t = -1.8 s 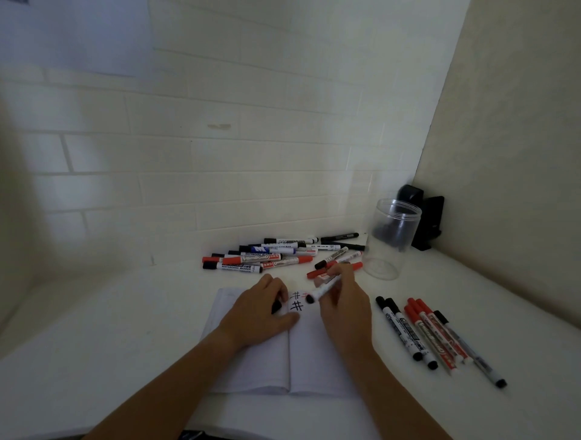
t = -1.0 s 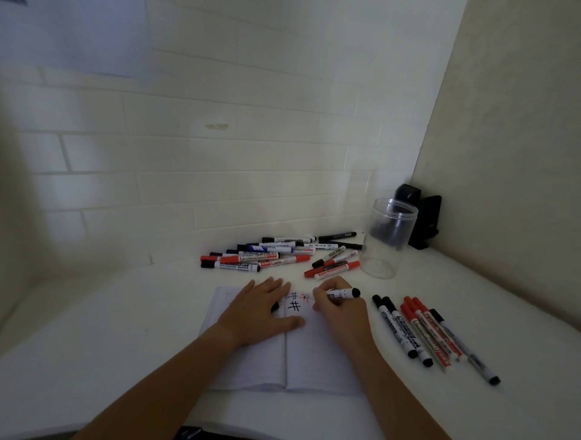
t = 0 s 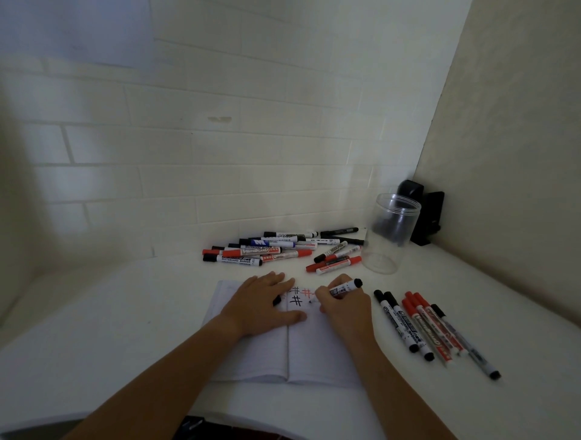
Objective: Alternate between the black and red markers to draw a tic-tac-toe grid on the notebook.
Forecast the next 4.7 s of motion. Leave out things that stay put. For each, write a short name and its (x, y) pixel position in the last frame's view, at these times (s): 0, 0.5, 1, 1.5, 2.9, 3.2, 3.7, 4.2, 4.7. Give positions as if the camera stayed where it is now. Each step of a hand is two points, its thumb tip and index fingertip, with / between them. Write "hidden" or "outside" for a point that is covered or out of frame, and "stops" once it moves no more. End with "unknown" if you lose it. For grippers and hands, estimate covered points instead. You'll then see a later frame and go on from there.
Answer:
white marker with black ends: (341, 289) (343, 287) (345, 286) (341, 287) (334, 313) (336, 315) (316, 297) (400, 372) outside
black marker cap: (277, 300) (277, 300) (281, 295) (286, 287) (306, 303) (307, 304) (306, 284) (387, 356) outside
left hand: (304, 314)/(293, 274) (303, 314)/(292, 274) (281, 295)/(276, 291) (280, 288)/(286, 284) (289, 293)/(293, 283) (287, 293)/(292, 290) (289, 298)/(293, 297) (364, 368)/(370, 358) (509, 439)/outside
right hand: (323, 293)/(331, 300) (325, 289)/(330, 298) (324, 285)/(326, 293) (318, 282)/(320, 288) (291, 295)/(321, 317) (297, 293)/(320, 314) (318, 295)/(317, 290) (403, 373)/(400, 359) outside

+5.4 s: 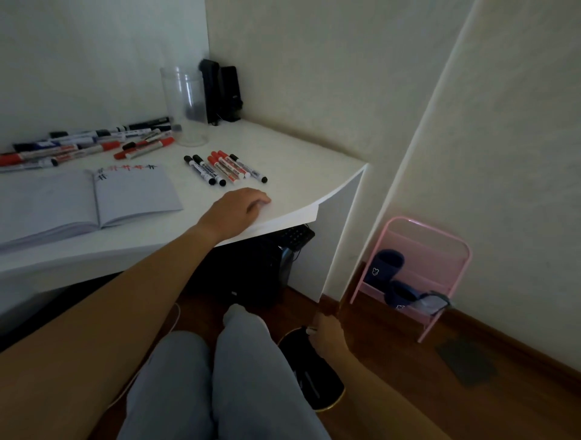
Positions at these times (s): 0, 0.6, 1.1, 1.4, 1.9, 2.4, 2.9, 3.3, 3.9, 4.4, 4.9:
white marker with red label: (150, 147) (150, 147) (150, 147) (150, 147) (147, 146) (99, 135) (105, 147) (112, 163) (131, 131) (140, 147) (143, 152)
short red marker cap: (132, 154) (132, 154) (132, 154) hidden hidden hidden (92, 160) (98, 169) (91, 162) (94, 166) (88, 169)
left hand: (257, 204)/(268, 202) (237, 195)/(249, 196) (96, 177)/(106, 179) (75, 167)/(84, 171) (70, 165)/(75, 171) (88, 165)/(93, 150) (84, 150)/(89, 156) (89, 157)/(91, 165) (90, 156)/(86, 163) (105, 171)/(90, 167) (92, 156)/(89, 169)
right hand: (310, 330)/(316, 328) (292, 191)/(290, 190) (149, 169)/(147, 169) (129, 162)/(127, 161) (143, 164)/(131, 148) (90, 137)/(88, 134) (112, 149)/(103, 135) (90, 161)/(98, 164) (132, 139)/(119, 132) (113, 130)/(113, 145) (120, 148)/(115, 147)

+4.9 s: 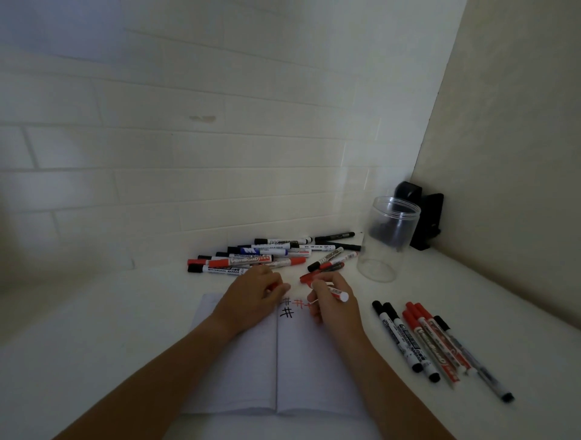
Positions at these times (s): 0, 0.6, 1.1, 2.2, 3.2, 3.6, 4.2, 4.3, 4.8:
white marker with red label: (334, 291) (334, 294) (330, 291) (328, 293) (328, 292) (322, 288) (299, 290) (303, 291) (294, 304)
short red marker cap: (273, 287) hidden hidden hidden hidden (279, 288) (276, 287) (274, 288) (279, 299)
left hand: (286, 286)/(277, 295) (295, 323)/(290, 286) (296, 324)/(290, 290) (298, 327)/(295, 296) (292, 314)/(294, 291) (275, 292)/(284, 291) (274, 292)/(286, 282) (272, 288)/(283, 284) (274, 298)/(284, 282)
right hand: (315, 283)/(311, 282) (315, 284)/(313, 281) (308, 285)/(313, 292) (310, 296)/(318, 307) (311, 294)/(320, 304) (298, 278)/(303, 284) (307, 279)/(287, 283) (306, 285)/(292, 285) (277, 302)/(279, 295)

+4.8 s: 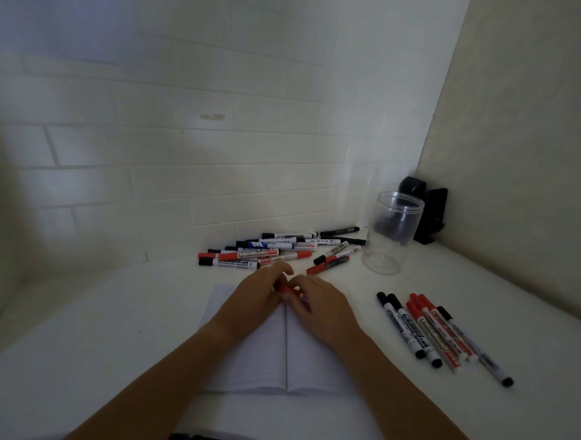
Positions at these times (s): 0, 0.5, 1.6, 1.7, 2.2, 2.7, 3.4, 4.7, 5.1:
white marker with red label: (301, 295) (331, 309) (336, 313) (356, 332) outside outside hidden hidden hidden
short red marker cap: (287, 289) (302, 294) (328, 302) (347, 320) outside outside hidden hidden hidden
black marker with red end: (330, 265) (330, 265) (330, 265) (330, 265) (330, 265) (330, 265) (330, 265) (320, 276) (321, 299)
long red marker cap: (315, 269) (315, 269) (315, 269) (315, 269) (315, 269) (315, 269) (315, 269) (297, 268) (294, 293)
left hand: (283, 289)/(292, 274) (286, 290)/(291, 289) (288, 304)/(292, 294) (302, 320)/(301, 308) outside/(462, 428) outside (433, 388)/(454, 381) (283, 292)/(289, 269) (287, 295)/(294, 278)
right hand: (286, 292)/(287, 286) (289, 285)/(314, 309) (327, 313)/(335, 306) (347, 331)/(357, 330) outside outside outside (301, 279)/(297, 268) (303, 300)/(294, 289)

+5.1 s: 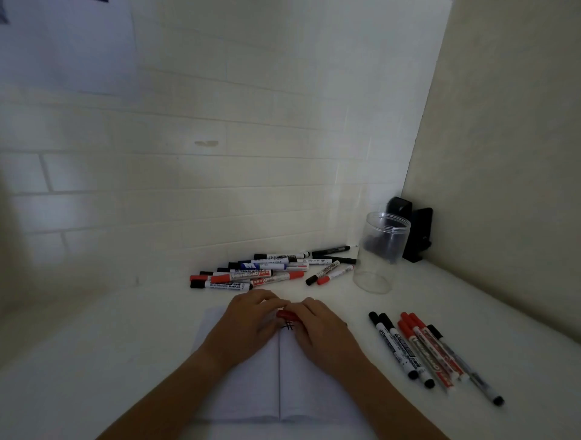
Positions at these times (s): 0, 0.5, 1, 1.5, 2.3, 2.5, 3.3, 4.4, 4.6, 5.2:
black marker with red end: (313, 320) (330, 309) (336, 313) (324, 297) (328, 309) (328, 310) (328, 310) (311, 316) (315, 303) (307, 320)
long red marker cap: (287, 315) (314, 298) (311, 302) (311, 301) (311, 301) (311, 301) (311, 301) (284, 316) (279, 311) (279, 312)
left hand: (280, 318)/(286, 300) (278, 312)/(283, 301) (276, 313)/(280, 299) (290, 330)/(291, 306) (289, 332)/(290, 307) (290, 331)/(290, 307) (289, 330)/(290, 307) (275, 312)/(277, 309) (269, 310)/(273, 308) (269, 309)/(276, 309)
right hand: (296, 322)/(286, 311) (318, 322)/(321, 309) (321, 301)/(342, 310) (338, 304)/(324, 284) (314, 310)/(314, 322) (316, 313)/(316, 327) (317, 311)/(316, 329) (298, 317)/(292, 300) (324, 304)/(310, 287) (307, 322)/(295, 314)

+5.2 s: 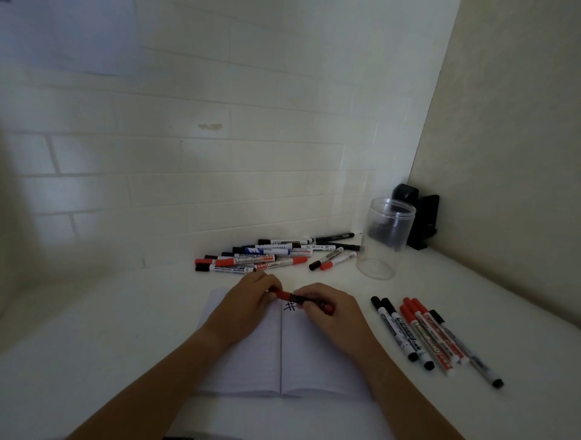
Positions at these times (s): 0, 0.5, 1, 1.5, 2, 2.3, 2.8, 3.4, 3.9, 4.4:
black marker with red end: (310, 302) (310, 308) (333, 314) (324, 297) (353, 346) (432, 409) outside hidden hidden hidden
long red marker cap: (282, 295) (288, 301) (312, 308) (308, 285) (333, 330) (409, 383) outside hidden hidden hidden
left hand: (272, 291)/(279, 292) (278, 298)/(286, 293) (278, 293)/(282, 290) (277, 297)/(282, 293) (296, 318)/(291, 299) (374, 387)/(362, 369) outside outside (387, 384)/(402, 377) (283, 300)/(290, 295)
right hand: (309, 304)/(297, 296) (301, 312)/(303, 311) (296, 300)/(325, 318) (319, 300)/(319, 289) (351, 346)/(352, 340) (433, 410)/(433, 398) outside outside (460, 412)/(459, 402) (333, 317)/(328, 311)

